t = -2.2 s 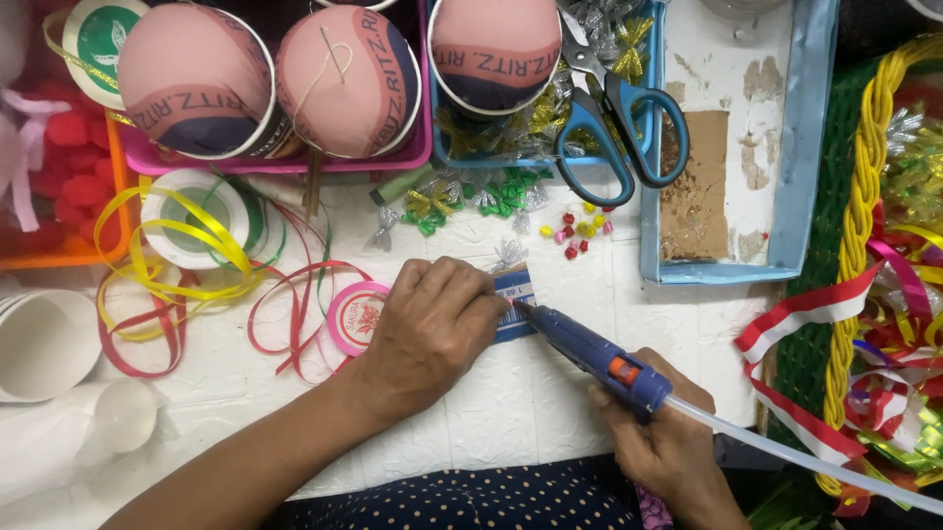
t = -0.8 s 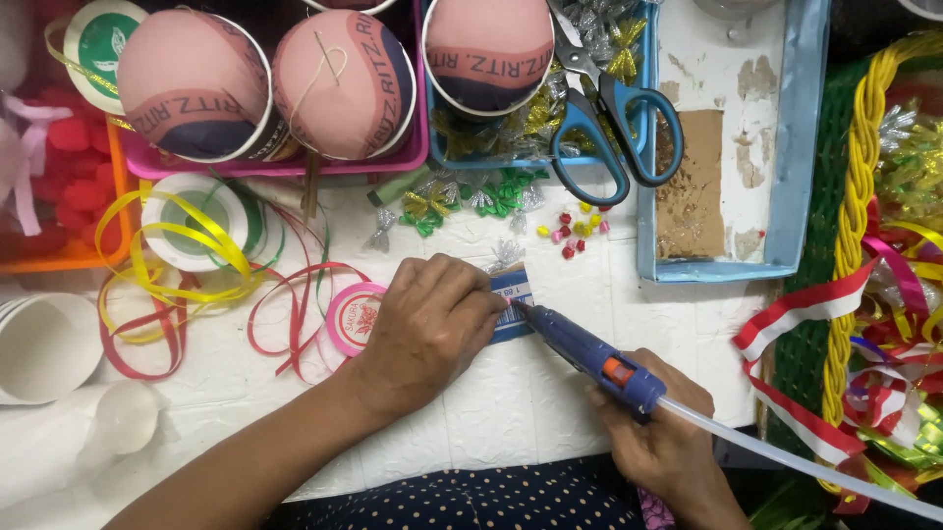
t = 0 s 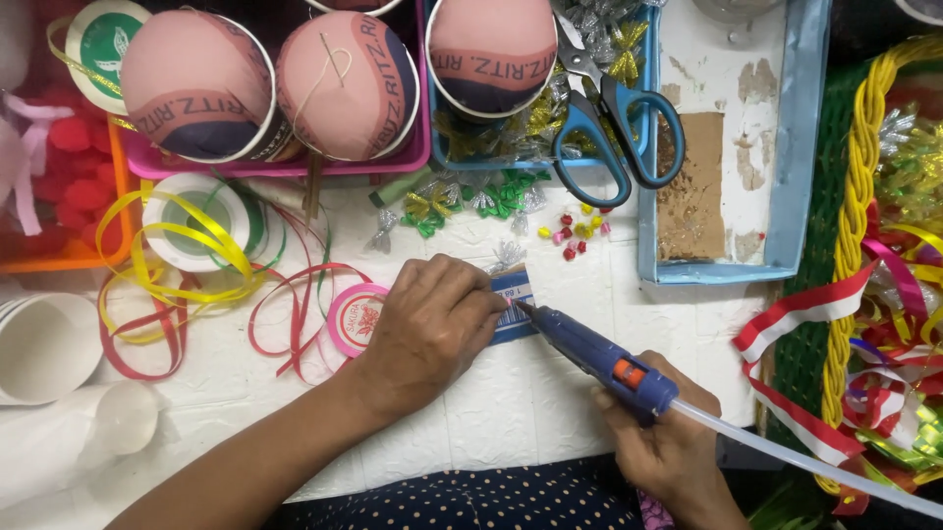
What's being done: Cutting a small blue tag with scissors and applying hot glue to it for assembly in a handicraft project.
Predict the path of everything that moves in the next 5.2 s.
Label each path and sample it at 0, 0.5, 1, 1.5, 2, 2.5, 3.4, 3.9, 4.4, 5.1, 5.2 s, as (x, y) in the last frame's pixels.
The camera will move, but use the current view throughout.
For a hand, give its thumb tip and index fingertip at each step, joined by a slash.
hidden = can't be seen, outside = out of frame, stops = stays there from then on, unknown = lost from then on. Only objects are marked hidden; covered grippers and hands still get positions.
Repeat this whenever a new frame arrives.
blue hot glue gun: (610, 364) (650, 354) (673, 349) (670, 347) (667, 347) (672, 347) (612, 352) (613, 354) (626, 352) stops
small blue cardboard tag with barcode: (510, 305) (526, 306) (539, 287) (520, 313) (535, 323) (521, 313) (501, 327) (504, 328) (538, 344) (517, 332) (517, 332)
left hand: (507, 303)/(497, 299) (496, 291)/(497, 302) (528, 308)/(516, 314) (489, 314)/(486, 310) (477, 301)/(480, 324) (467, 295)/(467, 307) (478, 325)/(477, 325) (485, 315)/(479, 315) (507, 309)/(495, 322) (491, 299)/(486, 310) (488, 299)/(486, 310)
right hand: (602, 392)/(616, 398) (626, 385)/(636, 368) (649, 381)/(656, 366) (646, 381)/(650, 364) (644, 385)/(648, 370) (647, 378)/(651, 359) (607, 392)/(606, 367) (608, 393)/(608, 367) (617, 387)/(620, 373) (612, 385)/(608, 371) (612, 385)/(609, 369)

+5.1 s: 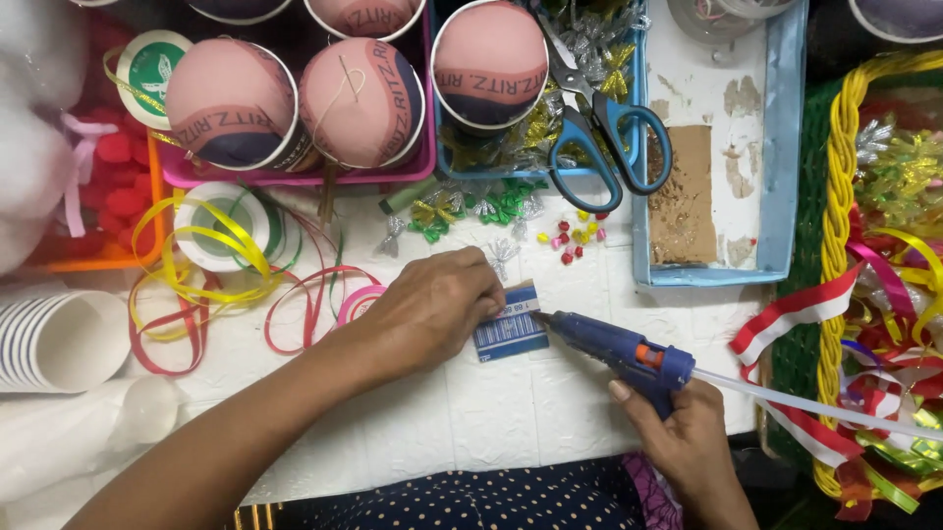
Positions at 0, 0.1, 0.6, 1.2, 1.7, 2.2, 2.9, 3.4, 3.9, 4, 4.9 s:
blue hot glue gun: (625, 349) (625, 350) (623, 350) (621, 351) (621, 351) (623, 351) (671, 344) (749, 244) (741, 246) stops
small yellow bead: (542, 237) (542, 237) (542, 237) (542, 237) (538, 250) (534, 265) (514, 307) (513, 308) (525, 323) stops
left hand: (496, 302)/(491, 313) (493, 301)/(492, 312) (517, 267)/(513, 262) (533, 216)/(526, 220) (535, 233)/(530, 234) (527, 269)/(527, 257) (507, 312)/(499, 306) (506, 313)/(500, 305) (516, 320)/(510, 315) (521, 332)/(514, 327) (515, 333)/(513, 326)
right hand: (615, 388)/(611, 375) (615, 388)/(612, 373) (614, 387)/(611, 369) (613, 389)/(610, 366) (613, 389)/(609, 371) (614, 389)/(608, 370) (647, 384)/(654, 358) (740, 291)/(735, 276) (643, 351)/(649, 334) (552, 350)/(553, 315) (552, 334)/(547, 330)

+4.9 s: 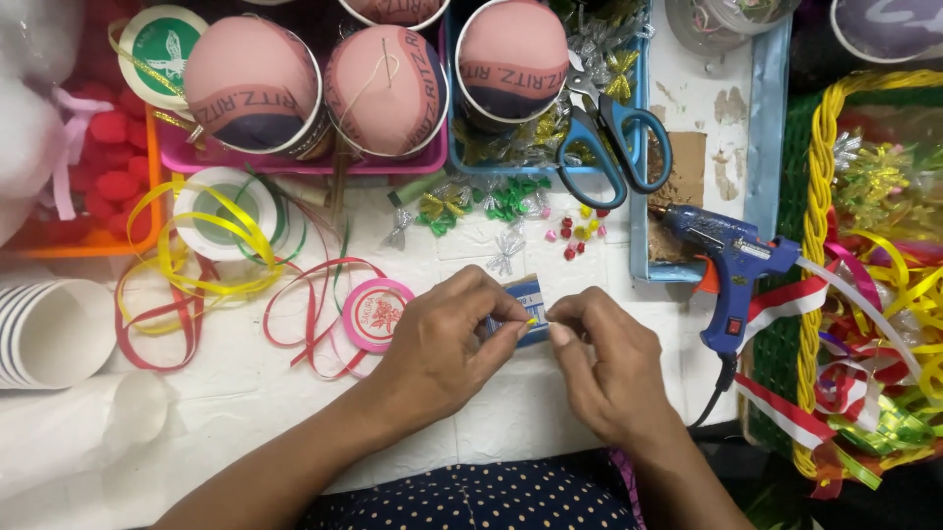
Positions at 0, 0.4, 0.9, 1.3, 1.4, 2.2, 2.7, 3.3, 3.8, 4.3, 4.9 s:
blue hot glue gun: (731, 247) (731, 247) (731, 247) (731, 247) (731, 247) (731, 247) (731, 247) (731, 247) (730, 252) (729, 284) (661, 383)
small yellow bead: (532, 321) (529, 324) (531, 320) (533, 326) (531, 326) (529, 313) (524, 307) (519, 307) stops
left hand: (523, 326)/(520, 319) (517, 330)/(520, 323) (523, 319)/(526, 324) (528, 324)/(528, 334) (527, 322)/(528, 329) (518, 321)/(527, 314) (514, 316)/(516, 317) (506, 313)/(502, 315) (508, 314)/(502, 310) stops
right hand: (558, 327)/(552, 323) (575, 312)/(569, 330) (572, 334)/(561, 316) (546, 324)/(540, 323) (544, 319)/(541, 325) (538, 315)/(535, 316) (539, 308)/(536, 316) (605, 324)/(608, 313) (725, 293)/(750, 290) (713, 332)/(764, 302) (641, 414)/(644, 396)

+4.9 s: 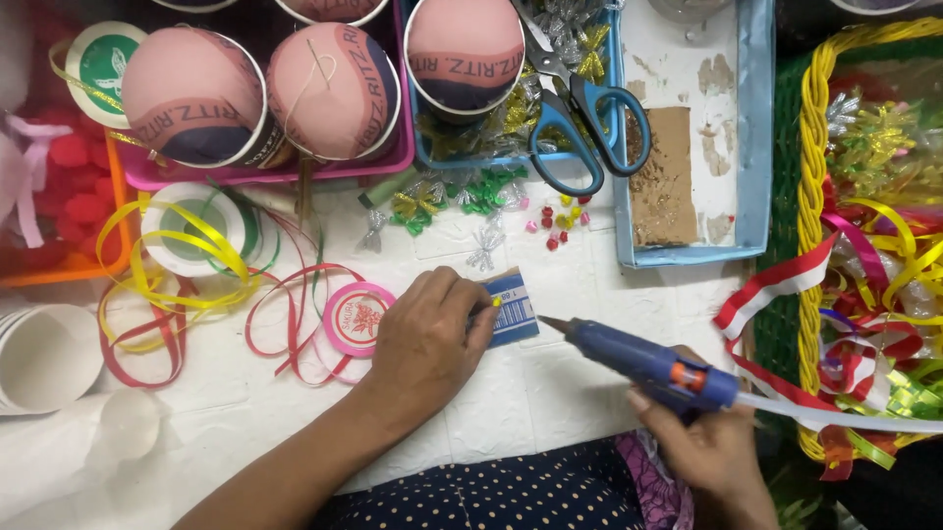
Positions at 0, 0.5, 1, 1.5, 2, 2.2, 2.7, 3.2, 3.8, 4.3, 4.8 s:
blue hot glue gun: (656, 368) (606, 362) (585, 362) (584, 363) (589, 361) (589, 361) (589, 358) (595, 358) (590, 359) (589, 363) (583, 363)
right hand: (637, 401)/(640, 382) (594, 389)/(601, 378) (576, 387)/(584, 370) (574, 390)/(582, 375) (577, 386)/(588, 374) (576, 386)/(587, 373) (577, 383)/(587, 372) (580, 384)/(591, 375) (577, 385)/(590, 379) (577, 389)/(588, 377) (573, 388)/(582, 373)

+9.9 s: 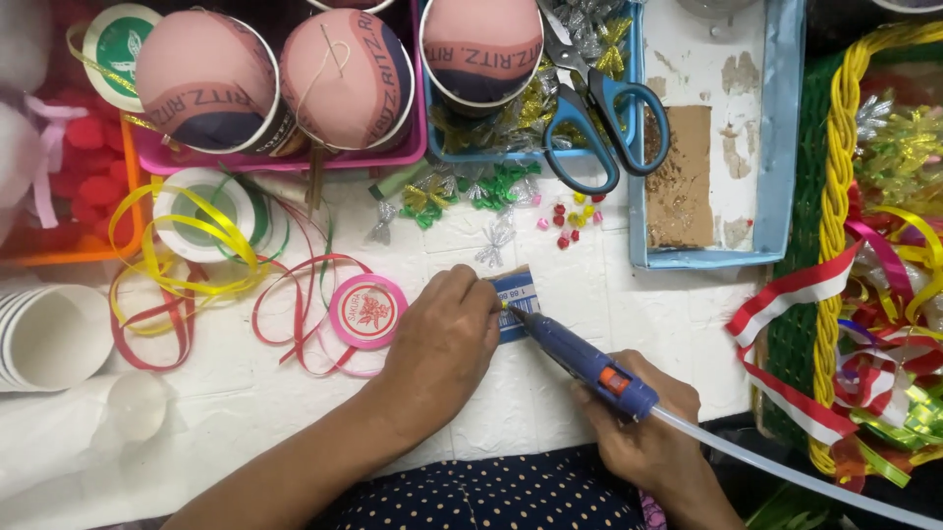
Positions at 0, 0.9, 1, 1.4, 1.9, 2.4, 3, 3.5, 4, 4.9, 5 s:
blue hot glue gun: (592, 367) (585, 368) (586, 368) (603, 368) (626, 355) (651, 349) (655, 362) (608, 356) (629, 353) (604, 354) (606, 355)
left hand: (489, 313)/(490, 312) (488, 312)/(487, 314) (489, 313)/(489, 314) (466, 307)/(491, 326) (479, 309)/(498, 332) (472, 309)/(486, 320) (484, 311)/(488, 312) (495, 321)/(501, 319) (470, 296)/(478, 309) (481, 297)/(481, 294) (493, 308)/(485, 292)
right hand: (576, 387)/(591, 380) (573, 388)/(587, 381) (572, 389)/(586, 379) (586, 388)/(598, 382) (602, 377)/(623, 378) (621, 373)/(624, 351) (627, 385)/(636, 378) (594, 380)/(603, 373) (610, 377)/(622, 375) (593, 380)/(604, 384) (593, 380)/(602, 385)

